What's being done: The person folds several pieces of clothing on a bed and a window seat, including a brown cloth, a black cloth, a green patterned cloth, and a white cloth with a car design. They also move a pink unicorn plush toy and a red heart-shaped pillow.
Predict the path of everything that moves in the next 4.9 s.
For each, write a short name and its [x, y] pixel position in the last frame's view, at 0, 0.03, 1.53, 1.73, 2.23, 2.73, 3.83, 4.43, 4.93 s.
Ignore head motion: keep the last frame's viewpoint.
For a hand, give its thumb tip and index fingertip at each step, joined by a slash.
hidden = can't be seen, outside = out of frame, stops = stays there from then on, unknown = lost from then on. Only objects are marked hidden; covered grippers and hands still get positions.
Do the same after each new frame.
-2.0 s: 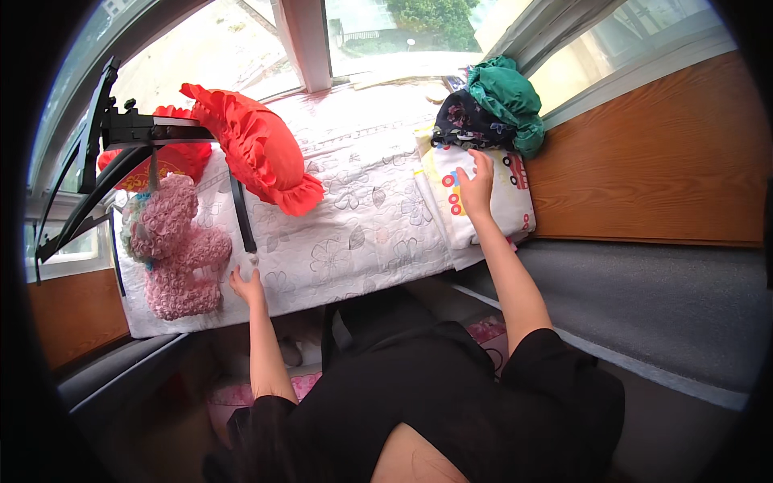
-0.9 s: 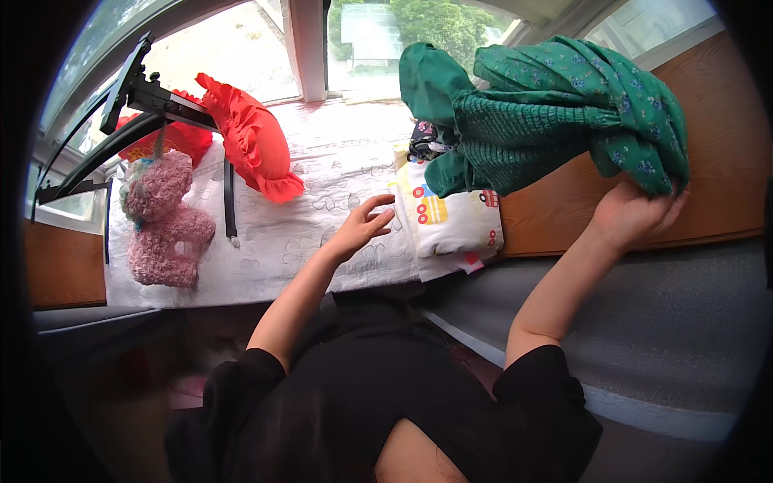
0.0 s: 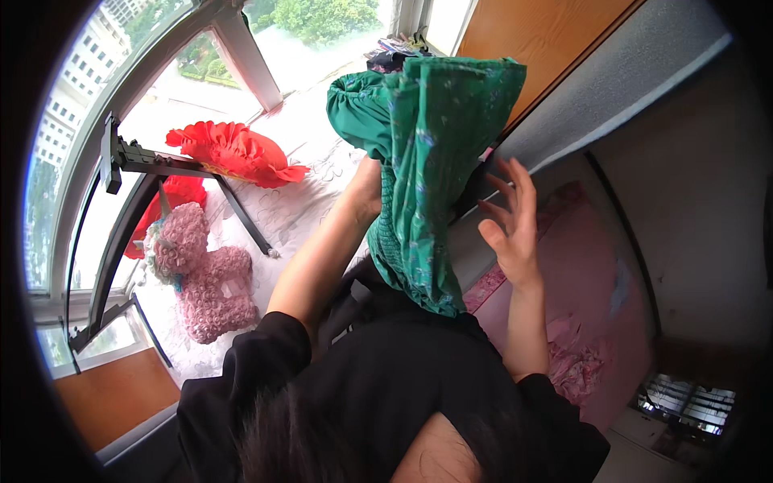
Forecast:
green floral dress: [429, 163] [434, 165] [451, 265] [484, 288] [498, 278] [478, 276] [519, 291] [586, 259] [540, 301]
left hand: [391, 127]/[426, 131] [407, 129]/[439, 130] [292, 229]/[335, 230] [380, 283]/[396, 239] [409, 192]/[430, 192] [364, 191]/[372, 184] [557, 213]/[553, 203] [491, 255]/[491, 215] [477, 314]/[489, 303]
right hand: [486, 221]/[500, 177] [481, 211]/[504, 166] [543, 239]/[541, 229] [540, 249]/[536, 240] [562, 260]/[567, 243] [594, 260]/[601, 248] [573, 228]/[585, 200] [707, 216]/[723, 184] [671, 113]/[665, 97]

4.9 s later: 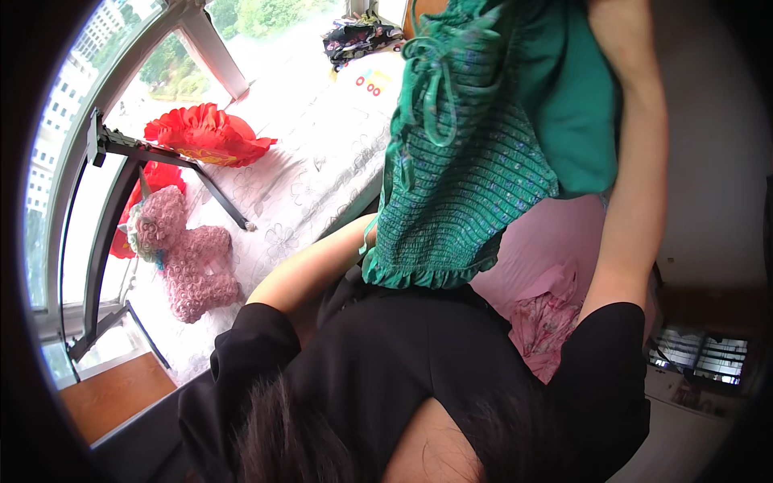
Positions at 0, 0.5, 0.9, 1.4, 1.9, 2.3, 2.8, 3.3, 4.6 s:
green floral dress: [483, 157] [375, 229] [377, 193] [376, 190] [394, 178] [372, 117] [308, 77] [323, 161] [321, 143]
left hand: [440, 223]/[454, 218] [409, 233]/[415, 200] [325, 177]/[360, 179] [376, 174]/[380, 159] [353, 207]/[328, 184] [321, 127]/[316, 105] [242, 76]/[240, 63] [331, 260]/[327, 212] [302, 204]/[292, 214]
right hand: outside [432, 166]/[442, 187] [425, 159]/[421, 158] [414, 144]/[394, 126] [467, 124]/[439, 106] outside [378, 70]/[354, 70] [380, 231]/[372, 232] [378, 182]/[358, 158]

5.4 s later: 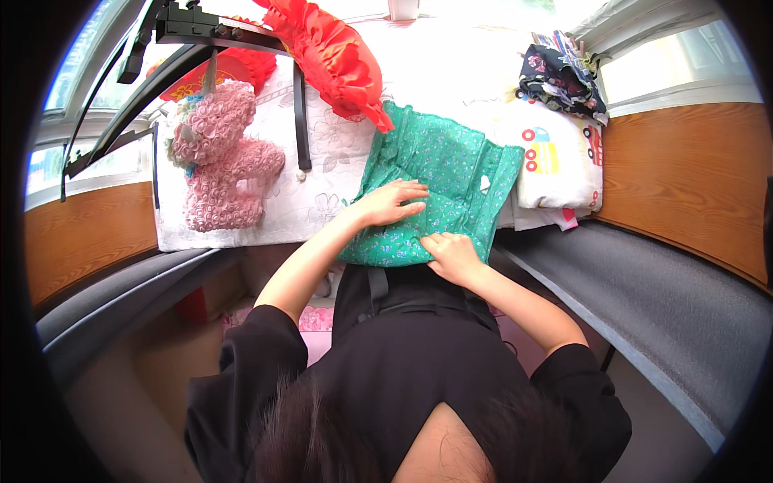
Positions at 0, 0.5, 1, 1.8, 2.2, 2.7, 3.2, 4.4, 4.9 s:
green floral dress: [435, 184] [441, 151] [437, 164] [435, 170] stops
dark floral garment: [558, 82] [558, 82] [558, 82] [561, 78] [575, 60] [561, 151] [442, 169] [451, 194] [462, 167]
left hand: [416, 209]/[421, 194] [372, 135]/[380, 143] [380, 177]/[374, 175] [417, 189]/[420, 162] [408, 200]/[409, 177] [443, 174]/[446, 145] [445, 175]/[448, 168] [426, 208]/[429, 187] [443, 151]/[447, 146]
right hand: [432, 257]/[430, 245] [478, 125]/[485, 109] [434, 180]/[440, 156] [519, 105]/[530, 71] [600, 74]/[600, 72] [619, 147]/[605, 128] [497, 182]/[515, 177] [440, 200]/[436, 162] [532, 156]/[515, 139]

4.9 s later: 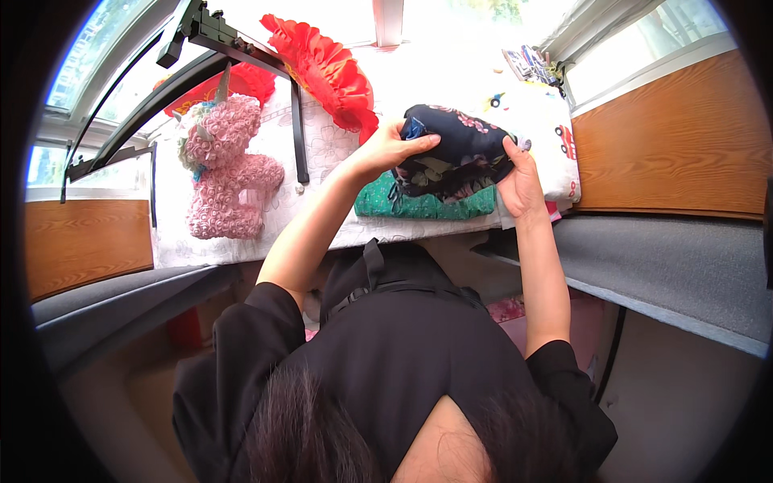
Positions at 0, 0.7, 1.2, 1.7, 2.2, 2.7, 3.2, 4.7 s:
dark floral garment: [453, 151] [433, 179] [414, 169] stops
white car-print cloth with yellow ruffle: [541, 139] [541, 139] [541, 139] [527, 142] [544, 130] [446, 157] [424, 165] [393, 167]
left hand: [436, 140]/[438, 139] [388, 186]/[367, 181] [380, 176]/[367, 160] [417, 209]/[428, 180] [430, 201]/[433, 173] [395, 160]/[394, 163] [382, 182]/[367, 168] [333, 182]/[329, 168]
right hand: [510, 140]/[495, 129] [460, 210]/[460, 209] [450, 189]/[459, 176] [566, 183]/[559, 194] [574, 152]/[574, 146] [414, 248]/[412, 228] [481, 197]/[480, 199] [455, 191]/[470, 187]

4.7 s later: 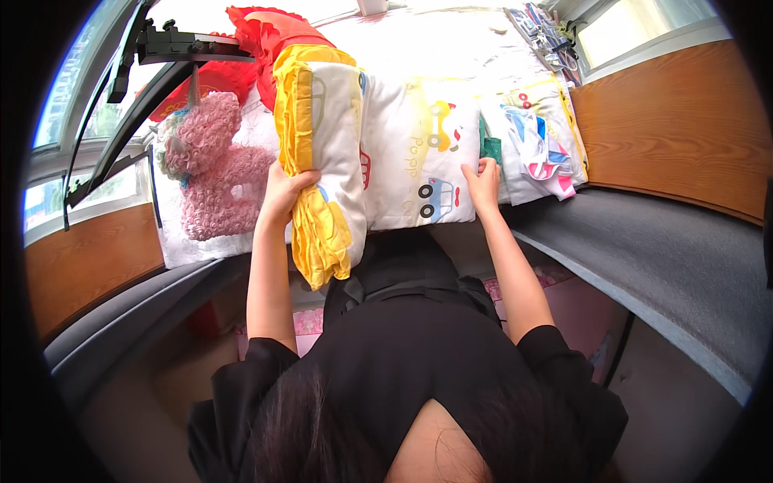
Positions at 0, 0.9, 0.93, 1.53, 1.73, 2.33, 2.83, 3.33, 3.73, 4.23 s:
white car-print cloth with yellow ruffle: [374, 157] [484, 133] [486, 133] [484, 135] [480, 132] [558, 117] [553, 141] [547, 139] [559, 135] [500, 175]
left hand: [317, 173]/[313, 157] [378, 138]/[371, 121] [381, 137]/[372, 119] [401, 156]/[373, 148] [413, 163]/[393, 152] [555, 180]/[556, 155] [483, 158]/[471, 140] [491, 136]/[482, 130] [488, 139]/[509, 153] [442, 149]/[465, 155]
right hand: [458, 167]/[475, 161] [589, 161]/[602, 155] [586, 161]/[600, 154] [449, 131]/[459, 112] [437, 144]/[446, 123] [520, 195]/[532, 188] [538, 196]/[538, 195] [536, 198]/[522, 191] [558, 185]/[548, 174] [585, 242]/[571, 211]

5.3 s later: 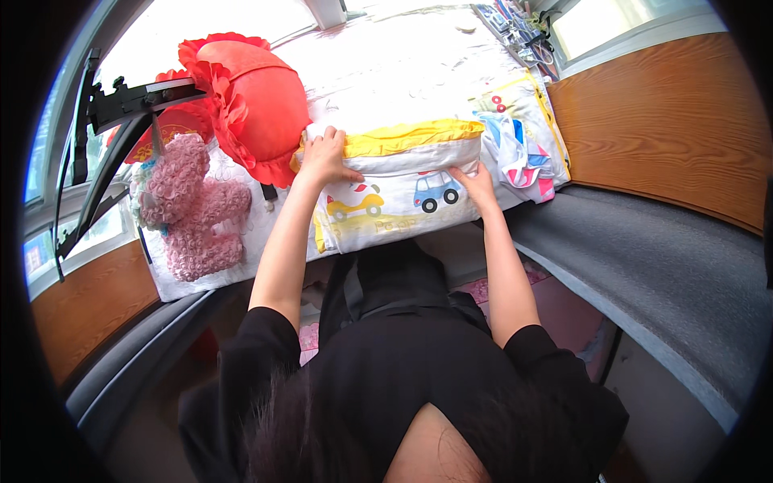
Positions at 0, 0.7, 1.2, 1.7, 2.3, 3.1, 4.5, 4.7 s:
white car-print cloth with yellow ruffle: [393, 181] [402, 162] [406, 197] stops
white top with pink and blue print: [517, 151] [517, 151] [532, 157] [577, 178] [325, 258] [215, 415] [385, 266] [298, 414]
left hand: [356, 182]/[339, 139] [399, 178]/[404, 147] [390, 175]/[392, 146] [433, 177]/[434, 135] [315, 174]/[312, 159] [341, 176]/[337, 174] [157, 359]/[137, 354] [270, 374]/[274, 365]
right hand: [449, 170]/[463, 160] [461, 157]/[473, 154] [508, 173]/[518, 174] [627, 154]/[615, 148] [383, 254]/[383, 248] [393, 282]/[386, 277] [625, 414]/[643, 450] [528, 355]/[523, 368]

